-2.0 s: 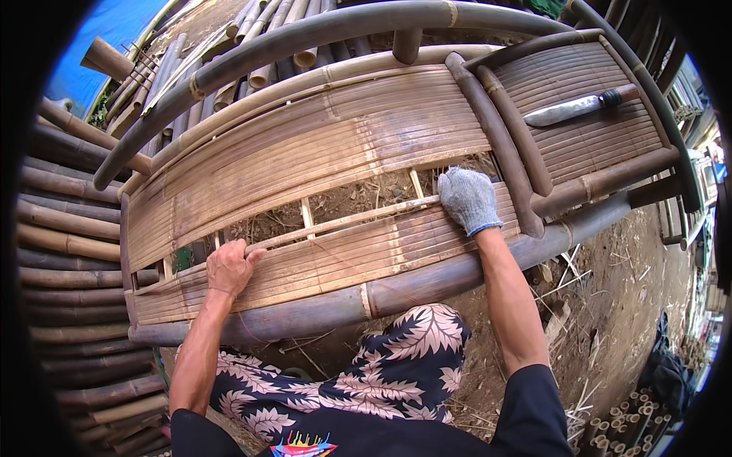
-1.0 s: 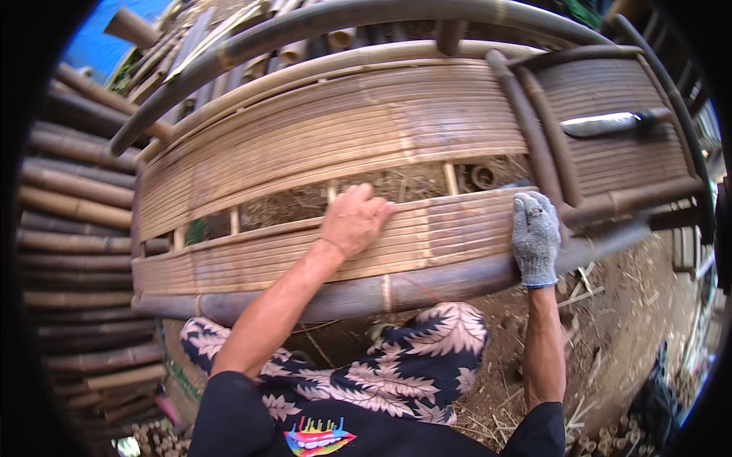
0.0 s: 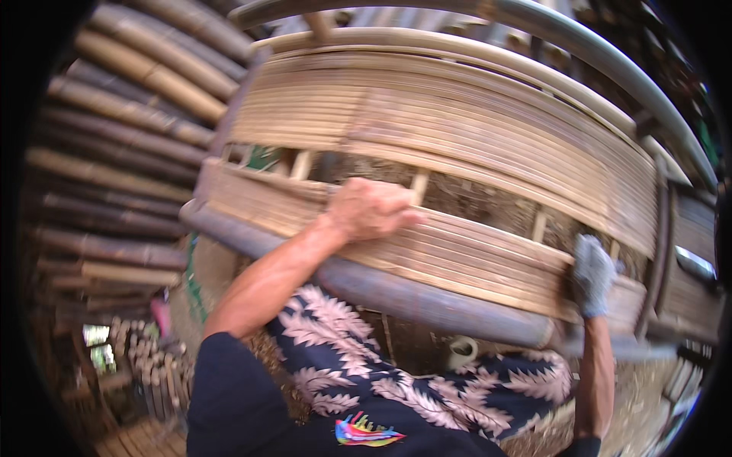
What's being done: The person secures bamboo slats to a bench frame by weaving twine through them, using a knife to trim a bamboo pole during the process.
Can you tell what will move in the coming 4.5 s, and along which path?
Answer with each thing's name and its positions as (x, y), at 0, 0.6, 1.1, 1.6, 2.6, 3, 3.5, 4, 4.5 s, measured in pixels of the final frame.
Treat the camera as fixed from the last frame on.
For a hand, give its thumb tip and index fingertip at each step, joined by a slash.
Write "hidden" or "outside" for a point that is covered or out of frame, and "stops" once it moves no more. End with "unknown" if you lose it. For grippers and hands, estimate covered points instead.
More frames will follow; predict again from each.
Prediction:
large knife with wooden handle: (698, 265) (698, 265) (704, 264) (687, 246) (624, 198) (625, 221) (563, 449) (492, 408) (502, 414)
long thin bamboo slat: (426, 213) (506, 231) (534, 242) (470, 224) (549, 225) (510, 225) (643, 384) (617, 439) (627, 417)
left hand: (422, 221)/(394, 209) (483, 236)/(474, 218) (476, 237)/(453, 224) (495, 238)/(466, 220) (503, 224)/(456, 195) (430, 216)/(423, 195) unknown
right hand: (581, 248)/(580, 243) (589, 404)/(587, 407) unknown

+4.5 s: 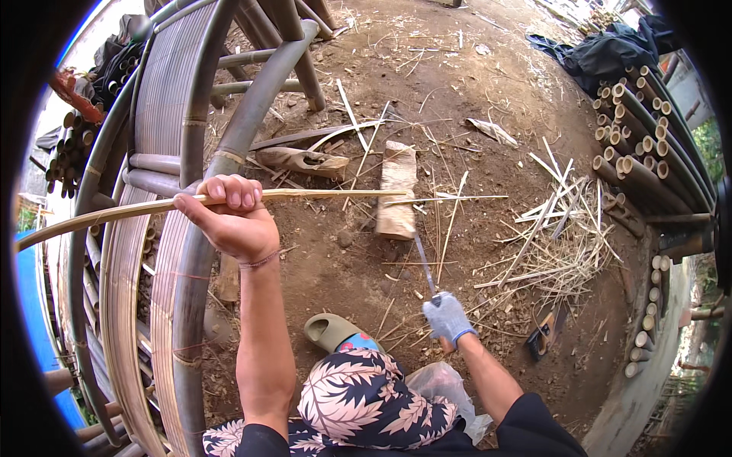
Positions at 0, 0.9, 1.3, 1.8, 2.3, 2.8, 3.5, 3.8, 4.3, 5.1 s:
large knife with wooden handle: (428, 274) (396, 191) (393, 193) (401, 177) (396, 197) (372, 195) stops
long thin bamboo slat: (212, 199) (236, 216) (237, 220) (239, 222) (196, 218) (113, 425) (154, 421) (157, 423) (151, 368) (153, 337)
left hand: (172, 200)/(223, 198) (164, 222)/(203, 218) (165, 225)/(202, 220) (163, 229)/(202, 222) (134, 203)/(164, 187) (137, 324)/(138, 327) (164, 446)/(175, 449) (168, 449)/(175, 452) (162, 399)/(153, 393) (155, 400)/(150, 403)
right hand: (426, 304)/(434, 309) (396, 226)/(406, 222) (395, 222)/(405, 221) (395, 215)/(404, 215) (398, 225)/(411, 217) (167, 192)/(133, 159) (135, 323)/(134, 319) (139, 329)/(140, 325) (138, 344)/(131, 333) (160, 244)/(168, 241)

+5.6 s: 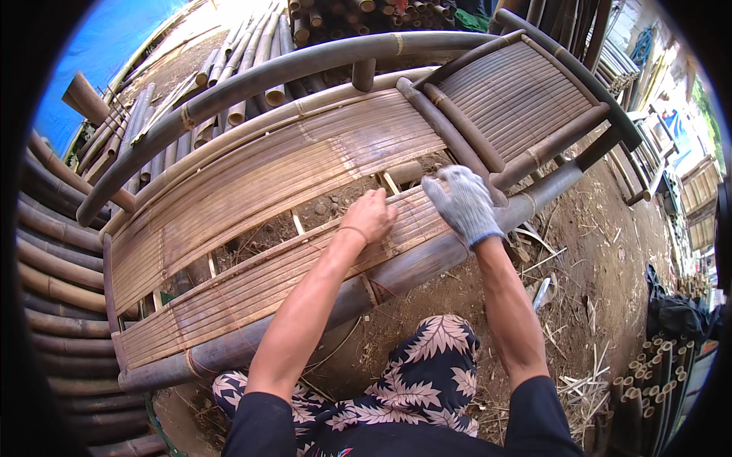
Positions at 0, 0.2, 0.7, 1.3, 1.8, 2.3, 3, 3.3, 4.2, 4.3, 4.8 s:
long thin bamboo slat: (292, 242) (306, 239) (249, 268) stops
thin reddish twine strand: (387, 251) (432, 235) (418, 213) (421, 198) (433, 187) (435, 217) hidden hidden hidden hidden (411, 216)
thin reddish twine strand: hidden hidden hidden hidden (330, 248) (330, 248) (363, 220) (334, 237) (322, 227) (339, 239) (354, 248)
left hand: (402, 208)/(385, 192) (427, 221)/(398, 201) (391, 204)/(387, 202) (411, 189)/(405, 196) (401, 199)/(392, 210) (407, 200)/(400, 206) (335, 210)/(334, 209) (289, 238)/(292, 237) (303, 223)/(306, 227) (304, 223)/(302, 216) (426, 292)/(412, 290)
right hand: (430, 188)/(442, 185) (443, 237)/(450, 231) (421, 181)/(425, 182) (446, 193)/(444, 194) (467, 166)/(468, 177) (465, 224)/(467, 222) (395, 223)/(390, 230) (370, 187)/(378, 190) (337, 226)/(339, 223) (381, 235)/(377, 233) (444, 196)/(429, 198)

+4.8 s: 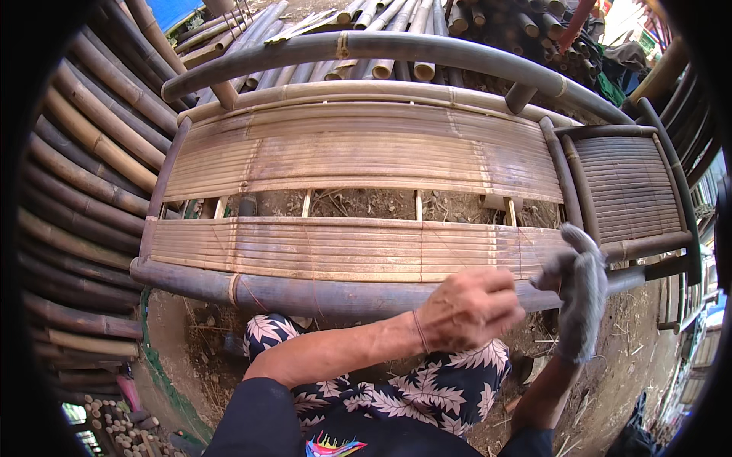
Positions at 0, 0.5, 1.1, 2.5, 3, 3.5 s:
thin reddish twine strand: (480, 260) (449, 217) (436, 253) (435, 239) stops
thin reddish twine strand: (311, 246) (311, 246) (311, 246) (331, 220) (327, 225) (336, 251)
left hand: (519, 326)/(508, 319) (402, 203)/(390, 200) (400, 222)/(391, 228) (319, 218)/(320, 216) (319, 212)/(318, 215) (331, 280)/(330, 273)
right hand: (572, 251)/(550, 243) (527, 195)/(511, 230) (448, 288)/(454, 288) (338, 219)/(342, 219) (327, 238)/(335, 239) (357, 241)/(378, 236)

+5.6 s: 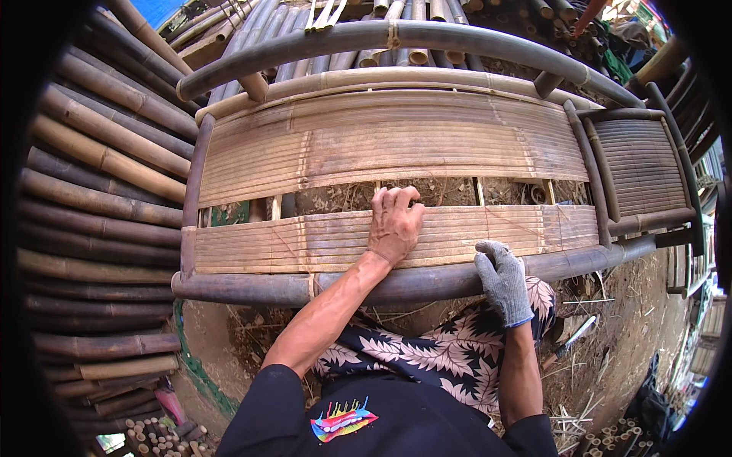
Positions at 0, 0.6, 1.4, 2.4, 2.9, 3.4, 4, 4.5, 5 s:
long thin bamboo slat: hidden hidden hidden hidden hidden hidden (316, 189) (316, 189) (332, 187)
thin reddish twine strand: (446, 234) (395, 224) (401, 245) hidden hidden hidden hidden hidden hidden
thin reddish twine strand: (288, 249) (288, 249) (288, 249) (330, 211) (310, 218) (306, 227) (318, 237) (338, 239) (332, 239)
left hand: (423, 217)/(422, 212) (406, 314)/(395, 266) (379, 215)/(371, 222) (277, 211)/(280, 210) (288, 206)/(288, 213) (279, 211)/(283, 214) (286, 219)/(288, 226) (276, 213)/(271, 202) (290, 193)/(272, 192)
right hand: (481, 256)/(482, 245) (418, 208)/(417, 224) (435, 264)/(443, 275) (359, 186)/(369, 187) (307, 212)/(307, 211) (299, 241)/(301, 242) (303, 239)/(321, 244) (378, 237)/(386, 250) (452, 184)/(455, 170)

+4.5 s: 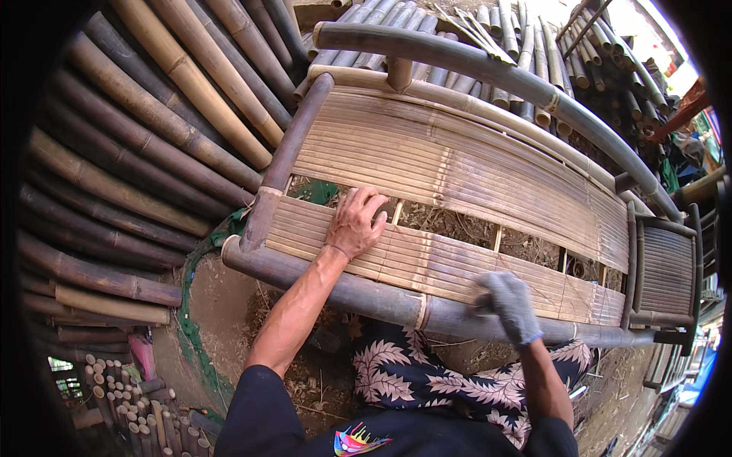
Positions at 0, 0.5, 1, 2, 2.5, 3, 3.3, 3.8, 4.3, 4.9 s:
long thin bamboo slat: (463, 210) (455, 211) (479, 221) (449, 222) (446, 225) (442, 227) (441, 233) (457, 237) stops
thin reddish twine strand: (435, 260) (427, 257) (419, 254) stops
left hand: (389, 213)/(387, 198) (414, 198)/(388, 188) (396, 193)/(386, 187) (417, 224)/(390, 208) (425, 228)/(395, 211) (412, 219)/(387, 211) (374, 201)/(360, 211) (370, 199)/(361, 210) (383, 205)/(368, 213) (381, 201)/(367, 210)
right hand: (492, 276)/(489, 289) (543, 247)/(552, 236) (546, 254)/(554, 250) (574, 264)/(580, 265) (586, 268)/(589, 267) (561, 264)/(566, 262) (545, 267)/(547, 264) (536, 263)/(538, 261) stops

